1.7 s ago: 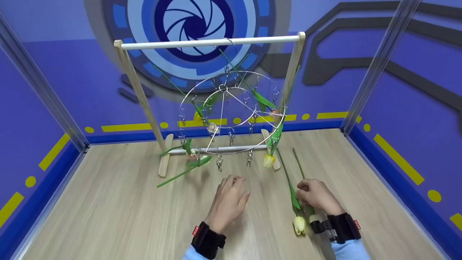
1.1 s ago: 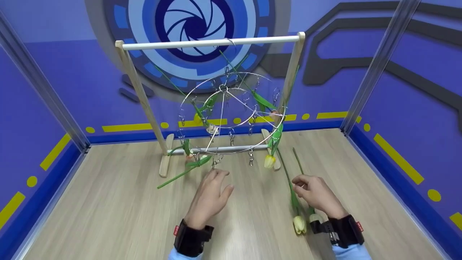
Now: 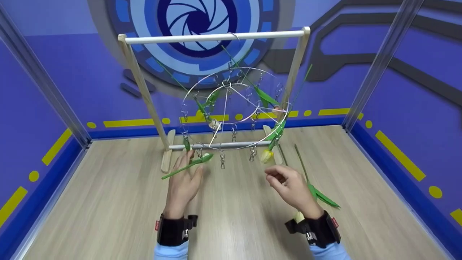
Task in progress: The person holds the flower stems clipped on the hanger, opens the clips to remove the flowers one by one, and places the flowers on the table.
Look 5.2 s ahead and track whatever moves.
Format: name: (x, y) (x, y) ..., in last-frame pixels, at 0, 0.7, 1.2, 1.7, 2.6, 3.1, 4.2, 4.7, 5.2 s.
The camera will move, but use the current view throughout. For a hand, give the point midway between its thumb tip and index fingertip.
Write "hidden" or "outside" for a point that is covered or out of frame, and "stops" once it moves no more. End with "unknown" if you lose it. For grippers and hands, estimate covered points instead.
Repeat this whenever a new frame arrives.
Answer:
white tulip: (196, 162) (203, 164) (215, 164) (225, 164) (233, 169) (235, 170) (238, 171) stops
left hand: (199, 160) (201, 156) (213, 160) (223, 164) (230, 166) (229, 164) (235, 165) stops
right hand: (268, 177) (265, 176) (261, 176) (247, 178) (232, 173) (234, 174) (238, 179) (236, 179) (240, 181)

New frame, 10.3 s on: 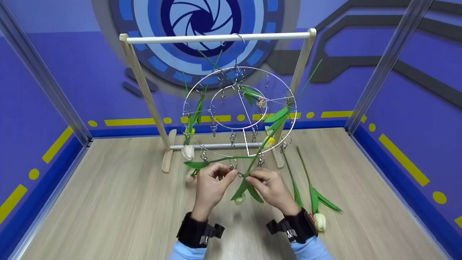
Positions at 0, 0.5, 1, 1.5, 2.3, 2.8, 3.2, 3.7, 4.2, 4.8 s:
white tulip: (248, 174) (249, 174) (252, 172) (255, 171) (266, 169) (275, 168) (280, 168) (282, 169) (283, 169) (282, 176)
right hand: (248, 181) (249, 180) (252, 180) (255, 179) (266, 178) (275, 177) (280, 178) (282, 178) (283, 180) (285, 186)

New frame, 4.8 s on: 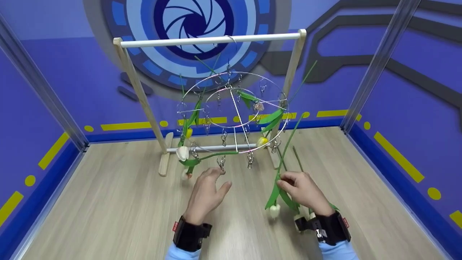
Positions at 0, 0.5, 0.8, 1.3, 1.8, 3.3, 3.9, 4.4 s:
white tulip: (278, 176) (279, 178) (278, 180) (276, 184) (273, 189) (269, 194) stops
left hand: (230, 180) (231, 181) (231, 182) (236, 184) (241, 187) stops
right hand: (280, 186) (281, 186) (280, 187) (279, 189) (278, 191) (276, 199) (274, 196) (275, 195)

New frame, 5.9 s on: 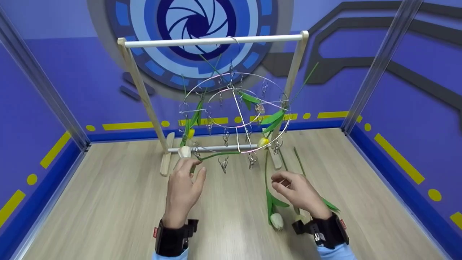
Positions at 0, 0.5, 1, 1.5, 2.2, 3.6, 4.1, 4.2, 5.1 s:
pale pink tulip: (202, 159) (202, 159) (202, 159) (212, 163) (223, 167) (232, 174) stops
left hand: (206, 168) (196, 157) (201, 158) (208, 160) (219, 165) (228, 172) (227, 171) stops
right hand: (274, 184) (271, 177) (266, 173) (267, 172) (262, 172) (230, 183) stops

